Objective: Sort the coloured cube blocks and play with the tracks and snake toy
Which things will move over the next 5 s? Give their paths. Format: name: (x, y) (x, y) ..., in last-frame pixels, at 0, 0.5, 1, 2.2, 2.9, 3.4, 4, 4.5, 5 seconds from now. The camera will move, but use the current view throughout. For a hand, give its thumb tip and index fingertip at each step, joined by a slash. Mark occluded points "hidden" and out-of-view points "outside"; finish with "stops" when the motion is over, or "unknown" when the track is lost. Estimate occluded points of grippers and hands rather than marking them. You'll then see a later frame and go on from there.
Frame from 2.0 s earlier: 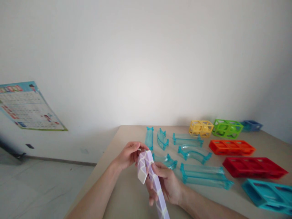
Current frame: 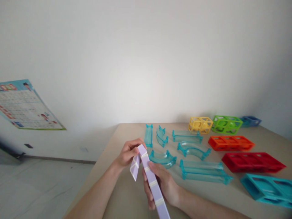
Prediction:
purple and white snake puzzle toy: (152, 182) (156, 182) (148, 187) (158, 178) (158, 184) (162, 178) (160, 190) (160, 187) (155, 187)
left hand: (139, 149)/(145, 153) (134, 155)/(141, 161) (133, 157)/(140, 166) (140, 162)/(147, 151) (149, 150)/(150, 151) (144, 167)/(149, 149) (139, 158)/(149, 153) (139, 159)/(154, 154) (140, 145)/(145, 154)
right hand: (152, 159)/(143, 178) (150, 165)/(148, 188) (146, 177)/(137, 185) (152, 155)/(142, 167) (150, 159)/(151, 172) (156, 152)/(149, 167) (150, 162)/(155, 173) (153, 162)/(155, 176) (145, 168)/(142, 169)

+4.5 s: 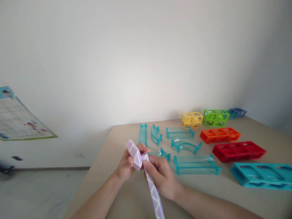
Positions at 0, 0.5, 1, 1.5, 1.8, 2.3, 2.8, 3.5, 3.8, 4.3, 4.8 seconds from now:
purple and white snake puzzle toy: (152, 186) (148, 186) (152, 180) (154, 178) (156, 177) (156, 174) (158, 177) (160, 142) (156, 140) (131, 142) (138, 140)
left hand: (130, 160)/(146, 154) (133, 145)/(138, 155) (138, 151)/(141, 153) (142, 153)/(143, 151) (140, 153)/(141, 152) (135, 154)/(140, 142) (137, 160)/(143, 152) (134, 113)/(138, 115) (137, 108)/(141, 113) (124, 131)/(130, 134) (132, 133)/(135, 140)
right hand: (145, 162)/(148, 175) (138, 168)/(135, 170) (142, 160)/(139, 159) (145, 152)/(140, 168) (145, 153)/(138, 163) (148, 153)/(140, 171) (145, 154)/(140, 172) (143, 119)/(135, 131) (141, 116)/(141, 128) (131, 143)/(136, 147) (140, 139)/(144, 144)

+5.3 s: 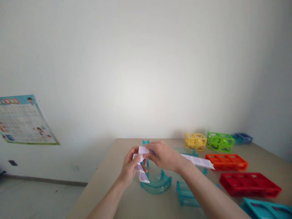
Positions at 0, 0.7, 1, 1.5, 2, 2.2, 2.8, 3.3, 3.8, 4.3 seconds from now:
purple and white snake puzzle toy: (146, 151) (149, 157) (149, 158) (145, 159) (145, 160) (144, 161) (145, 156) (148, 157) (148, 162) (146, 171)
left hand: (140, 154)/(143, 151) (142, 159)/(144, 155) (138, 158)/(142, 155) (134, 156)/(141, 157) (144, 163)/(144, 156) (141, 163)/(141, 157) (135, 154)/(143, 177) (129, 145)/(141, 158) (145, 167)/(143, 163) (141, 175)/(145, 170)
right hand: (147, 154)/(146, 157) (150, 161)/(149, 164) (151, 162)/(152, 163) (151, 161)/(157, 169) (152, 161)/(157, 169) (150, 161)/(154, 170) (150, 159)/(151, 165) (152, 163)/(154, 164) (150, 167)/(155, 166) (151, 171)/(160, 179)

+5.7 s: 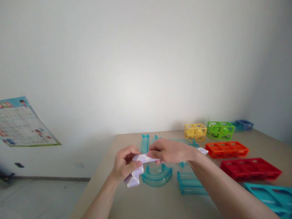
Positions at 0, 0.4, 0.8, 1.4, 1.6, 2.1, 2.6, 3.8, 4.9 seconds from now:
purple and white snake puzzle toy: (144, 159) (135, 156) (135, 149) (136, 148) (138, 147) (141, 150) (137, 146) (141, 150) (142, 150)
left hand: (140, 164)/(140, 160) (129, 152)/(134, 155) (129, 148)/(134, 152) (132, 147)/(139, 148) (127, 146)/(139, 147) (139, 151)/(138, 150) (134, 143)/(131, 148) (139, 155)/(138, 142) (142, 157)/(142, 143)
right hand: (150, 156)/(158, 164) (142, 153)/(142, 159) (142, 149)/(140, 152) (145, 151)/(143, 153) (147, 150)/(146, 151) (148, 152)/(153, 154) (146, 149)/(146, 148) (146, 150)/(151, 162) (148, 150)/(154, 150)

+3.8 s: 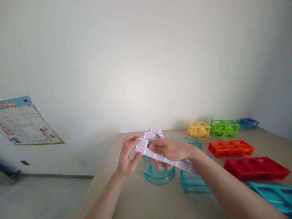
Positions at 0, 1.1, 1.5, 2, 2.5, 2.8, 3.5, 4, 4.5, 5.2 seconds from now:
purple and white snake puzzle toy: (144, 149) (145, 148) (143, 147) (143, 147) (143, 154) (140, 141) (136, 147) (135, 146) (137, 150) (131, 150)
left hand: (141, 154)/(140, 141) (145, 155)/(144, 142) (142, 151)/(143, 142) (136, 143)/(148, 148) (140, 149)/(149, 160) (144, 153)/(143, 146) (135, 149)/(132, 139) (142, 147)/(134, 144) (144, 157)/(141, 142) (140, 154)/(138, 145)
right hand: (148, 148)/(154, 161) (150, 149)/(156, 149) (157, 148)/(161, 151) (160, 152)/(159, 155) (153, 152)/(153, 157) (151, 137)/(151, 144) (144, 147)/(149, 156) (146, 146)/(151, 152) (147, 150)/(154, 158) (150, 157)/(147, 164)

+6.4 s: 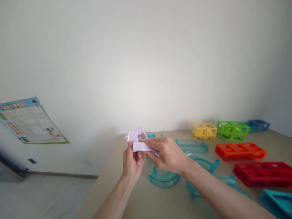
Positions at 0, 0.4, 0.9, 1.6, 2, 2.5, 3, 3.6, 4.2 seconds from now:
purple and white snake puzzle toy: (136, 141) (139, 142) (136, 142) (133, 145) (128, 148) (129, 144) (130, 143) (138, 137) (142, 130)
left hand: (132, 142)/(140, 147) (134, 144)/(142, 150) (138, 146)/(141, 143) (141, 146)/(138, 144) (137, 146)/(135, 144) (133, 144)/(135, 143) (137, 145)/(135, 140) (132, 141)/(135, 136) (134, 141)/(142, 142)
right hand: (147, 152)/(146, 151) (149, 153)/(150, 153) (147, 151)/(153, 162) (149, 149)/(152, 152) (145, 147)/(145, 148) (141, 149)/(142, 152) (144, 142)/(143, 154) (146, 150)/(144, 143) (152, 139)/(152, 135)

